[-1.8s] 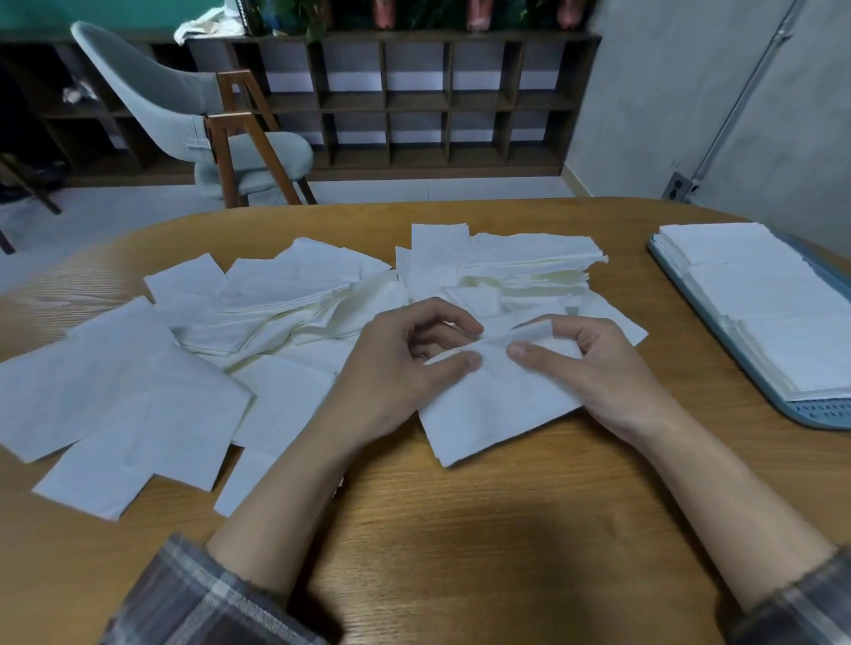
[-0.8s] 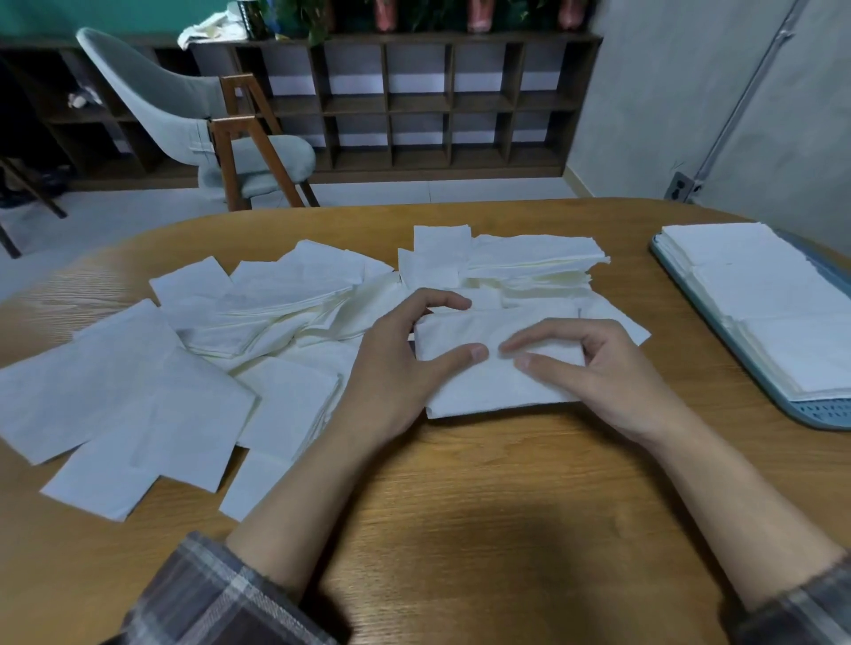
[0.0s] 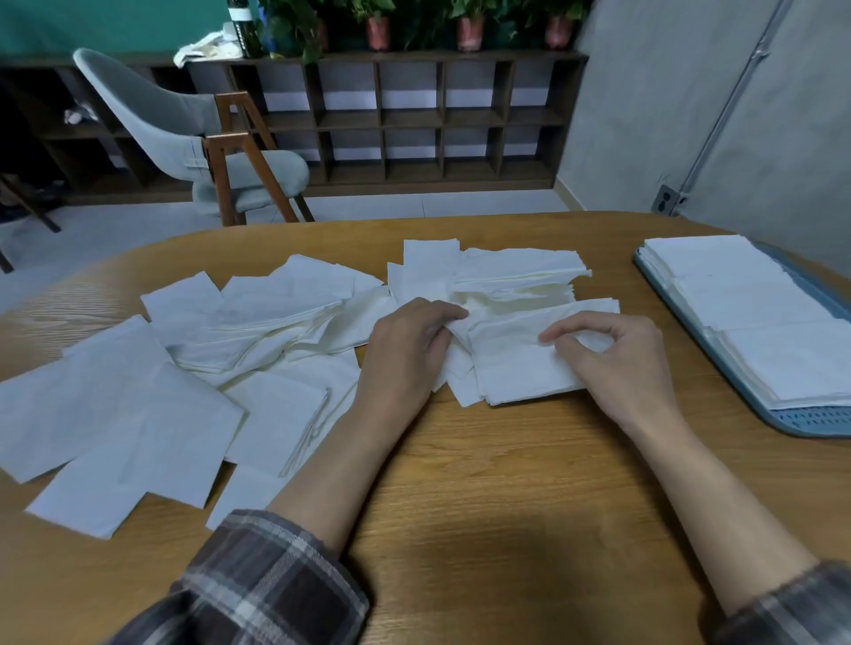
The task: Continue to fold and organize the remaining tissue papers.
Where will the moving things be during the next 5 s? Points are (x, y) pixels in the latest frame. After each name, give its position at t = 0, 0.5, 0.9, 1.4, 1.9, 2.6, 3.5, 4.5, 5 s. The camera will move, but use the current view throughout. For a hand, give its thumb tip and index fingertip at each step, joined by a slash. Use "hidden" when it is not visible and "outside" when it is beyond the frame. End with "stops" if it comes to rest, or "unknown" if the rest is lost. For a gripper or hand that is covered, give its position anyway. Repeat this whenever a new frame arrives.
neat stack of white tissues: (543, 350) (537, 349) (531, 346) (496, 377) (492, 378) (616, 401) (568, 325) (495, 319) (480, 331)
white tissue: (445, 343) (410, 358) (436, 382) (480, 381) (492, 375) hidden hidden hidden hidden
fanned bunch of white tissues: (519, 274) (519, 274) (519, 274) (519, 274) (519, 274) (521, 297) (468, 427) (447, 441) (447, 441)
white tissue: hidden hidden hidden hidden hidden hidden hidden (457, 399) (463, 346)
left hand: (439, 328)/(458, 310) (398, 321)/(410, 343) (420, 329)/(402, 361) (461, 353)/(460, 348) (478, 352)/(467, 326) (509, 352)/(520, 266) (364, 436)/(427, 439) (440, 358)/(442, 357) (406, 308)/(415, 319)
right hand: (563, 340)/(544, 342) (558, 341)/(536, 342) (537, 333)/(515, 342) (500, 358)/(486, 332) (503, 359)/(517, 290) (651, 405)/(622, 394) (604, 330)/(572, 307) (502, 317)/(487, 306) (491, 336)/(480, 314)

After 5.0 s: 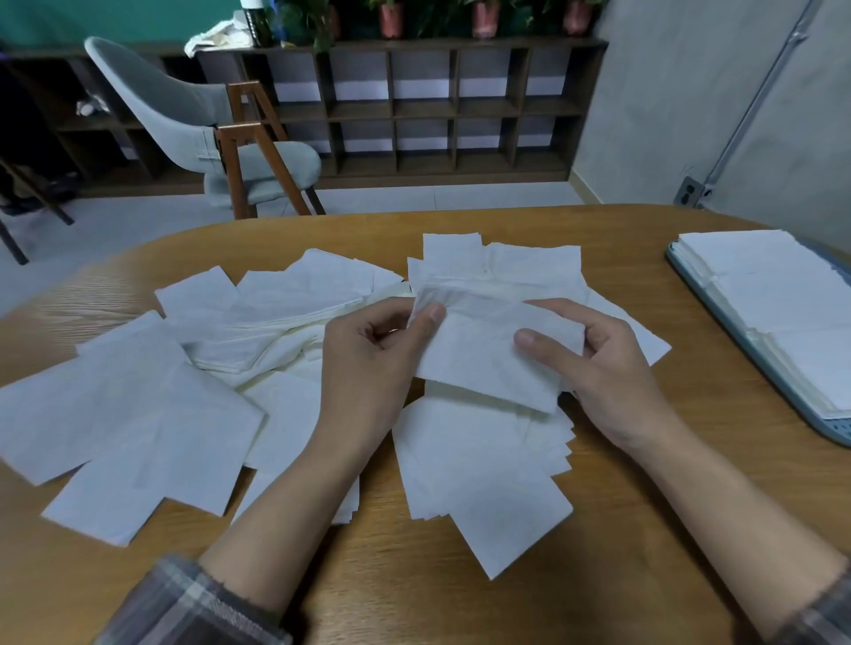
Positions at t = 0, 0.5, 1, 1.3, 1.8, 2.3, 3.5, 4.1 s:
neat stack of white tissues: (512, 332) (508, 342) (506, 346) (507, 338) (531, 324) (530, 327) (491, 341) (504, 334)
white tissue: (503, 512) (503, 512) (503, 512) (503, 512) (503, 512) (501, 501) (493, 339) hidden
left hand: (435, 307)/(444, 320) (448, 309)/(452, 321) (447, 312)/(445, 328) (473, 325)/(447, 275) (479, 410)/(479, 375) (480, 405)/(467, 394) (465, 334)/(461, 300) (489, 352)/(466, 287)
right hand: (525, 338)/(511, 314) (530, 326)/(516, 315) (537, 325)/(517, 316) (537, 314)/(566, 249) (556, 325)/(537, 305) (553, 327)/(534, 306) (510, 358)/(526, 264) (533, 337)/(521, 289)

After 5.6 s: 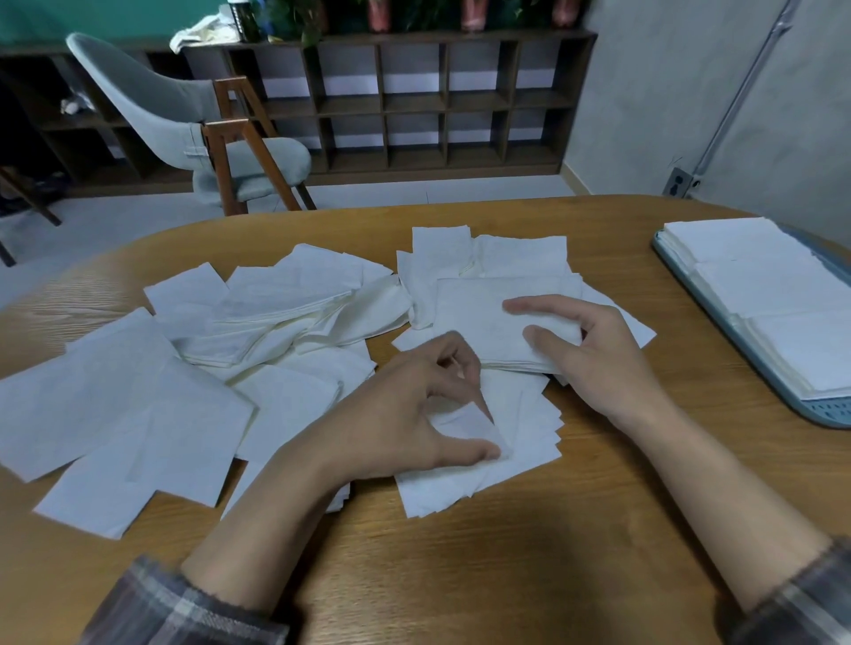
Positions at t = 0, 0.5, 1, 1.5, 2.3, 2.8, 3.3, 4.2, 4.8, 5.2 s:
neat stack of white tissues: (505, 322) (499, 308) (501, 315) (501, 314) (482, 345) (476, 346) (471, 333) (521, 307) (505, 339) (483, 368)
white tissue: (459, 426) (472, 388) (466, 372) (474, 371) (473, 349) (476, 345) hidden hidden hidden hidden
white tissue: hidden hidden hidden hidden hidden hidden hidden (480, 415) (483, 393) (479, 362)
left hand: (501, 451)/(488, 440) (460, 340)/(449, 335) (441, 335)/(440, 318) (426, 315)/(441, 320) (450, 332)/(438, 297) (458, 327)/(445, 284) (446, 317)/(424, 264) (483, 396)/(480, 340) (481, 355)/(474, 305) (460, 338)/(445, 293)
right hand: (530, 328)/(505, 305) (536, 307)/(490, 315) (506, 341)/(506, 340) (515, 315)/(495, 324) (502, 348)/(493, 301) (498, 328)/(508, 250) (499, 338)/(502, 270) (544, 308)/(524, 288) (502, 335)/(489, 339) (500, 349)/(487, 299)

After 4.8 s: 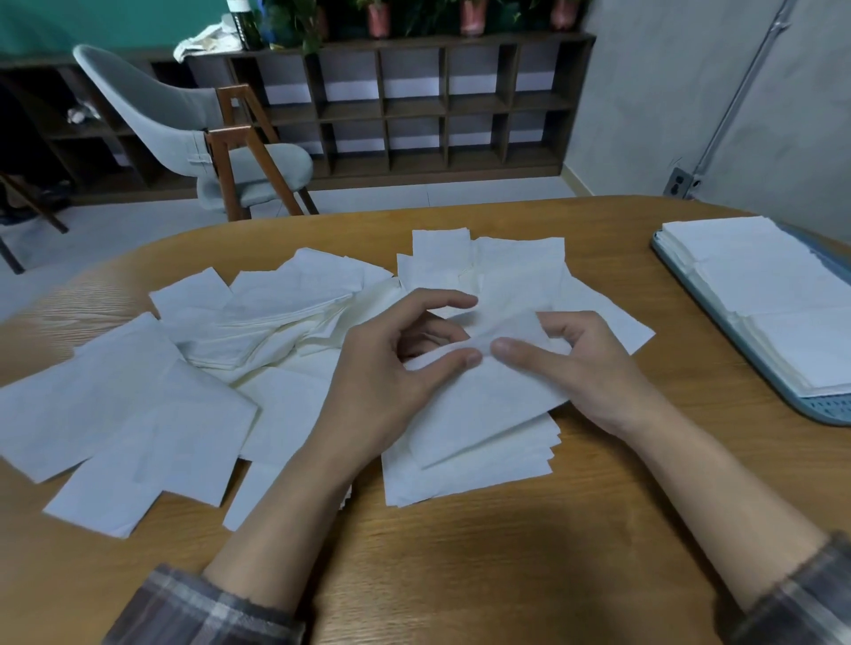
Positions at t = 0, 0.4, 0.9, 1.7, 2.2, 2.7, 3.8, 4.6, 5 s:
neat stack of white tissues: (503, 339) (482, 369) (486, 347) (507, 324) (501, 328) (495, 335) (496, 355) (481, 371) (480, 358)
white tissue: (481, 392) (477, 362) (485, 345) hidden hidden hidden hidden hidden hidden
white tissue: hidden hidden hidden (479, 441) (479, 435) (471, 431) (483, 388) (481, 373) (480, 355)
left hand: (479, 355)/(471, 307) (458, 339)/(443, 295) (464, 331)/(441, 284) (483, 419)/(476, 400) (487, 408)/(486, 402) (475, 402)/(478, 387) (461, 337)/(464, 333) (460, 326)/(439, 296) (455, 336)/(435, 295)
right hand: (500, 335)/(487, 340) (498, 350)/(485, 300) (515, 327)/(530, 246) (533, 323)/(515, 299) (523, 320)/(508, 303) (517, 322)/(498, 312) (508, 334)/(494, 334) (506, 335)/(514, 255) (505, 353)/(490, 331)

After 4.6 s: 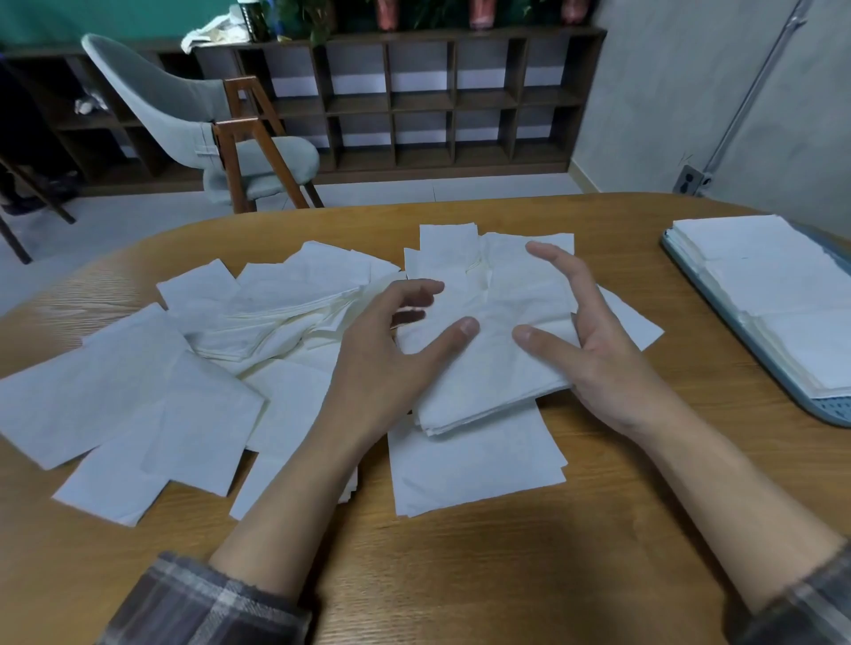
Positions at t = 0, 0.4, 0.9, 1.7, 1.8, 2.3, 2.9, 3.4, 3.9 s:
neat stack of white tissues: (489, 366) (488, 353) (511, 329) (502, 365) (503, 364) (502, 363) (502, 366) (489, 379) (480, 388)
fanned bunch of white tissues: (476, 460) (476, 460) (484, 459) (478, 403) (476, 400) (469, 405) (477, 411) (471, 407) (471, 396)
white tissue: (489, 368) (488, 350) hidden hidden hidden hidden hidden hidden hidden
left hand: (469, 320)/(448, 290) (463, 331)/(444, 289) (496, 410)/(492, 409) (462, 343)/(466, 334) (459, 338)/(463, 329) (463, 343)/(459, 332) (465, 342)/(466, 334) (476, 348)/(466, 336) (478, 343)/(464, 325)
right hand: (515, 331)/(524, 250) (513, 348)/(498, 326) (536, 328)/(520, 307) (506, 343)/(492, 352) (505, 342)/(497, 358) (501, 370)/(506, 370) (499, 354)/(499, 369) (502, 349)/(487, 353) (485, 367)/(484, 278)

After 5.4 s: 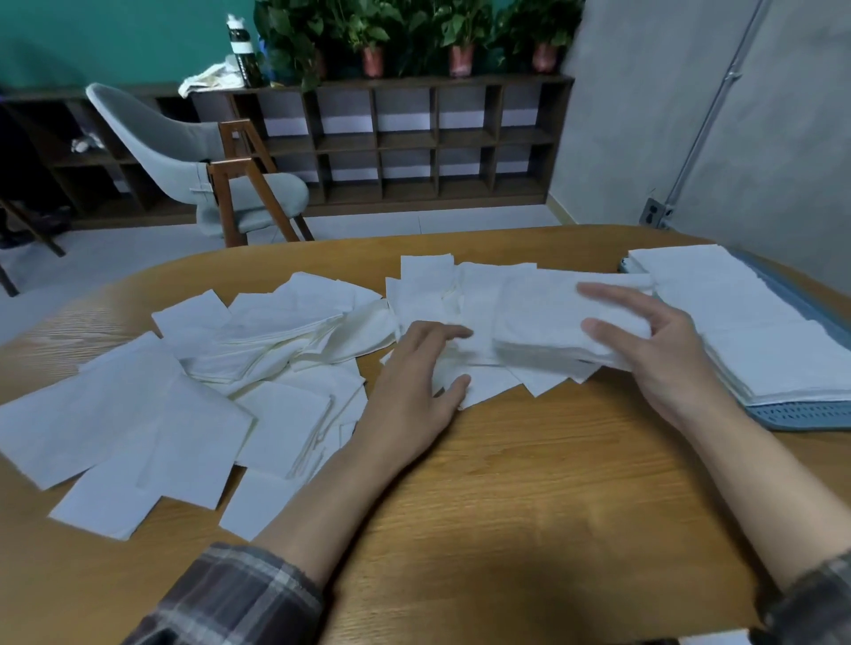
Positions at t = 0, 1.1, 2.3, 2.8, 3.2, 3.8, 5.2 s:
neat stack of white tissues: (572, 317) (529, 287) (496, 312) (486, 323) (485, 323) (477, 309) (465, 332)
loose pile of white tissues: (465, 319) (518, 412) (504, 446) stops
white tissue: hidden hidden (491, 402) (499, 415) (483, 420) (457, 390) (458, 330)
left hand: (463, 376)/(467, 332) (518, 424)/(515, 396) (494, 407)/(493, 403) (525, 449)/(504, 415) (496, 415)/(497, 412) (446, 367)/(441, 370) (436, 321)/(421, 288)
right hand: (584, 320)/(581, 287) (552, 297)/(537, 265) (521, 323)/(502, 298) (533, 298)/(492, 314) (527, 304)/(489, 314) (518, 317)/(484, 314) (495, 323)/(484, 302)

